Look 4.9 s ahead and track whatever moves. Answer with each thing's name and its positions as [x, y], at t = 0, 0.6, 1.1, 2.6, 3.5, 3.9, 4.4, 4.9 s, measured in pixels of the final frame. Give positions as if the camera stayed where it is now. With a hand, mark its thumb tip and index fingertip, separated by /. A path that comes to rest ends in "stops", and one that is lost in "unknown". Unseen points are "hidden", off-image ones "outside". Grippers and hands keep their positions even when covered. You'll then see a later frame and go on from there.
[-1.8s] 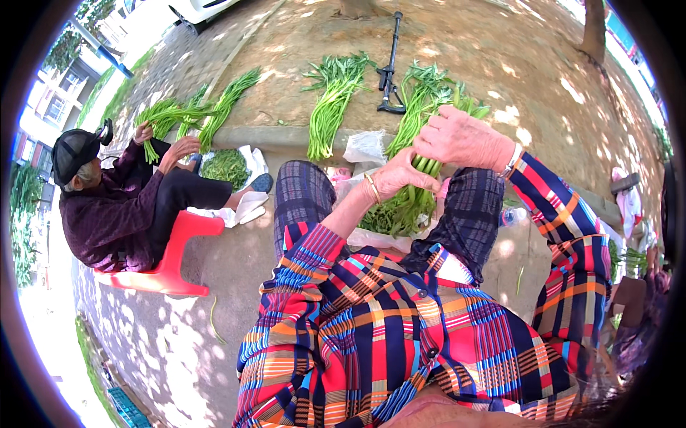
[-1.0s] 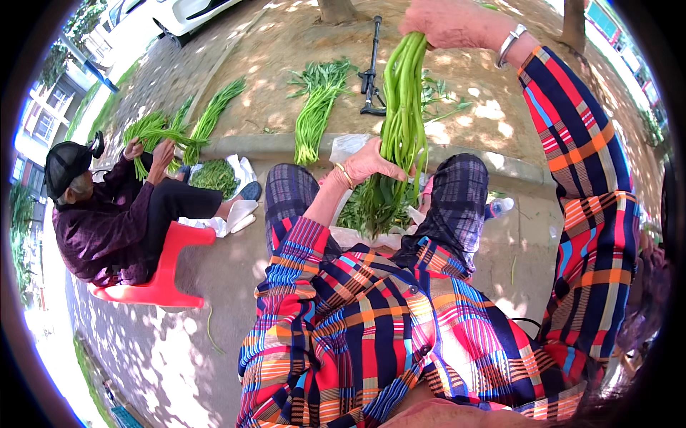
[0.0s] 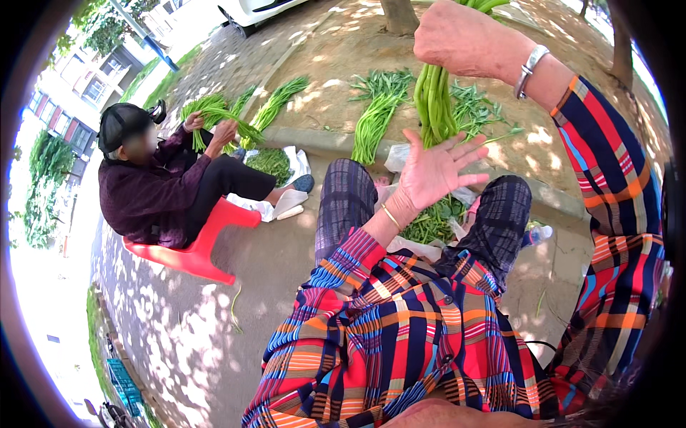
bunch of water spinach: [435, 96] [376, 94] [328, 158] [388, 87] [388, 91] [391, 85] [384, 83] [383, 80]
left hand: [420, 124]/[483, 130] [294, 93]/[318, 76] [283, 163]/[292, 163] [378, 136]/[364, 136] [395, 145]/[361, 132] [390, 151]/[365, 129] stops
right hand: [454, 46]/[462, 45] [451, 40]/[452, 38] [378, 119]/[379, 118] [378, 148]/[393, 150] [376, 159]/[386, 163] [391, 137]/[400, 140] [384, 122]/[385, 126] [405, 92]/[406, 97]

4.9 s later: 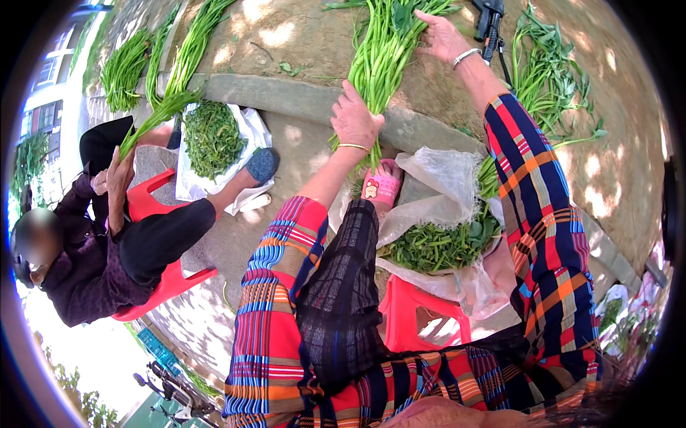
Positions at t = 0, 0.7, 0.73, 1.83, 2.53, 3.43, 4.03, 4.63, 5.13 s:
bunch of water spinach: [381, 62] [382, 64] [382, 64] [382, 65] [382, 57] [408, 48] stops
bunch of water spinach: [539, 91] [539, 91] [539, 91] [539, 91] [539, 91] [539, 91] [533, 99] [522, 102] [549, 106]
left hand: [379, 116]/[343, 81] [382, 118]/[342, 76] [384, 117]/[343, 75] [380, 119]/[344, 77] [378, 115]/[332, 67] [504, 170]/[500, 108] [480, 144]/[499, 103] [494, 141]/[478, 89] [554, 131]/[542, 84]
right hand: [415, 13]/[414, 16] [431, 28]/[430, 30] [432, 27]/[432, 30] [416, 36]/[430, 37] [384, 166]/[389, 160] [499, 322]/[502, 314] [508, 337]/[511, 325] [510, 322]/[506, 311] [558, 283]/[553, 279]

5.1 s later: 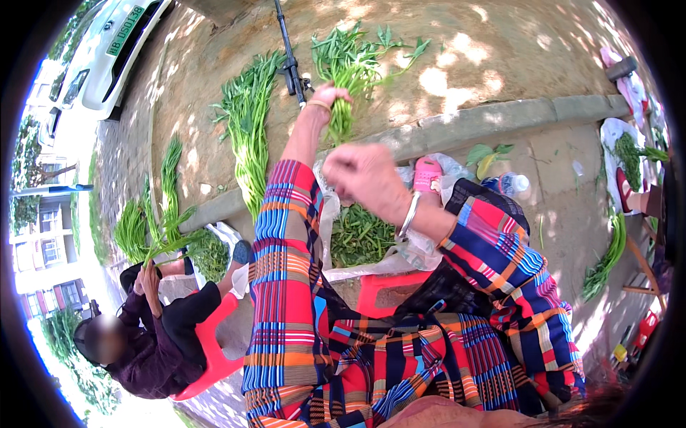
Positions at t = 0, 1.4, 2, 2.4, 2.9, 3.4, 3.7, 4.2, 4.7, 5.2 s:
bunch of water spinach: [345, 86] [366, 116] [368, 122] [364, 129] [364, 134] [365, 133] [364, 135] [363, 135] [365, 138] [365, 142]
left hand: [348, 96]/[332, 80] [373, 156]/[322, 119] [311, 157]/[322, 146] [341, 168]/[326, 148] [325, 171]/[330, 158] [335, 159]/[340, 154] [341, 158]/[349, 154] [346, 153]/[336, 151] [343, 144]/[342, 145] [325, 145]/[327, 148]
right hand: [329, 169]/[335, 172] [355, 115]/[352, 114] [361, 96]/[357, 98] [358, 101]/[348, 105] [356, 116]/[346, 115] [353, 123]/[336, 119] [354, 130]/[335, 125] [348, 128]/[338, 126] [349, 133]/[346, 132] [347, 136]/[344, 136]

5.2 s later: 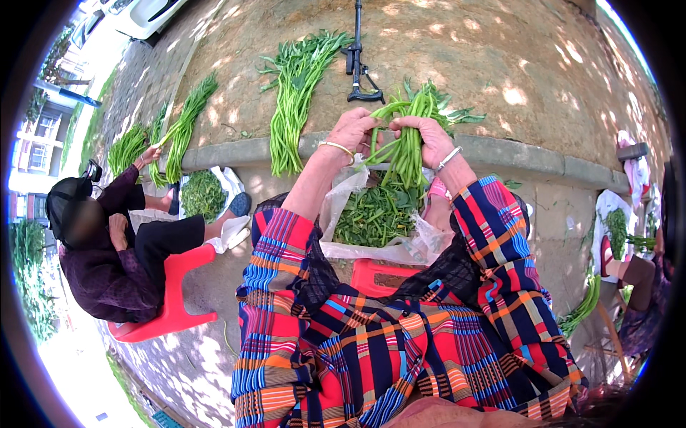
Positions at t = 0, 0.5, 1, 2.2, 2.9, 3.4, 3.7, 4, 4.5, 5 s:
bunch of water spinach: [411, 131] [426, 128] [429, 133] [419, 125] [415, 126] [418, 127] [440, 126] [481, 112] [418, 131] [460, 115]
left hand: [380, 118]/[379, 122] [349, 98]/[351, 108] [303, 77]/[314, 84] [403, 130]/[402, 128] [394, 122]/[395, 127] [408, 131]/[407, 135] [392, 130]/[390, 128] [356, 115]/[356, 116] [388, 130]/[388, 122] [383, 135]/[379, 131]
right hand: [399, 119]/[396, 119] [417, 111]/[417, 112] [425, 108]/[424, 109] [413, 117]/[407, 107] [405, 116]/[402, 117] [408, 116]/[406, 119] [441, 94]/[438, 98] [502, 86]/[501, 87] [401, 122]/[399, 122] [442, 101]/[443, 96]

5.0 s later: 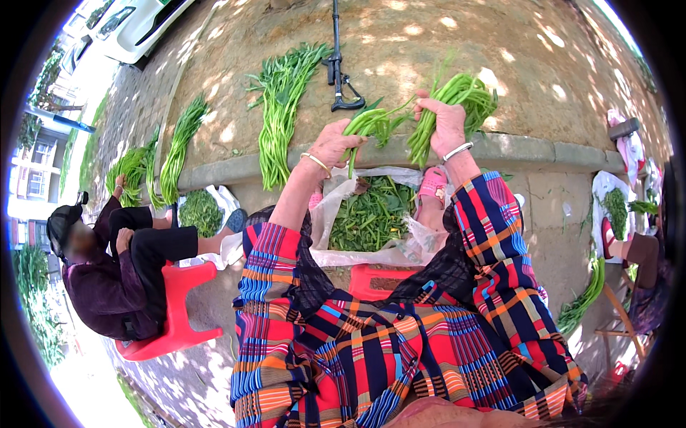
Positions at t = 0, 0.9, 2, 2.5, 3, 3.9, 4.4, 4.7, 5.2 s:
bunch of water spinach: [439, 112] [426, 111] [393, 112] [402, 123] [400, 123] [414, 119] [409, 118] [403, 125] [402, 128]
left hand: [364, 141]/[361, 138] [348, 130]/[347, 129] [376, 138]/[384, 142] [351, 117]/[353, 125] [377, 126]/[380, 130] [354, 119]/[360, 125] [368, 123]/[371, 121] [383, 132]/[385, 127] [385, 138]/[392, 133]
right hand: [420, 101]/[421, 96] [406, 107]/[409, 104] [377, 130]/[379, 120] [397, 109]/[387, 105] [397, 109]/[383, 101] [410, 105]/[404, 98] [405, 107]/[399, 96] [396, 113]/[394, 104] [392, 115]/[394, 114]

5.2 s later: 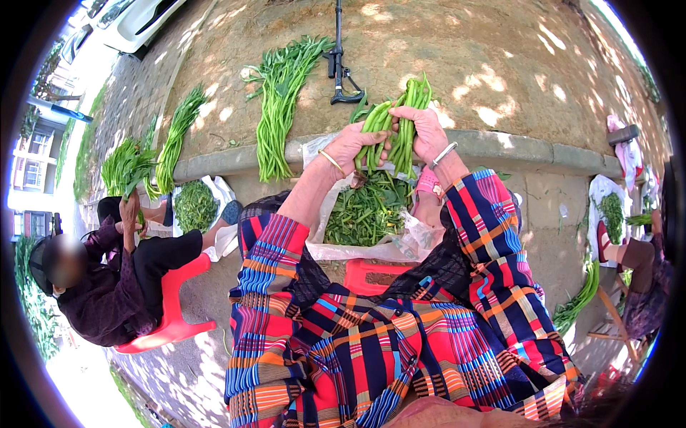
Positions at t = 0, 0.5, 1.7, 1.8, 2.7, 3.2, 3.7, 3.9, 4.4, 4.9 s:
left hand: [386, 132]/[393, 127] [388, 130]/[395, 129] [367, 108]/[380, 111] [364, 107]/[379, 110] [334, 99]/[343, 100] [329, 103]/[335, 108] [371, 115]/[379, 119] [375, 118]/[382, 123] [383, 126]/[383, 130] [387, 129]/[384, 131]
right hand: [394, 110]/[395, 109] [396, 111]/[395, 111] [392, 125]/[376, 115] [391, 125]/[376, 114] [383, 124]/[387, 119] [393, 112]/[394, 104] [387, 113]/[388, 106] [386, 112]/[389, 107] [386, 117]/[388, 111] [384, 119]/[385, 116]

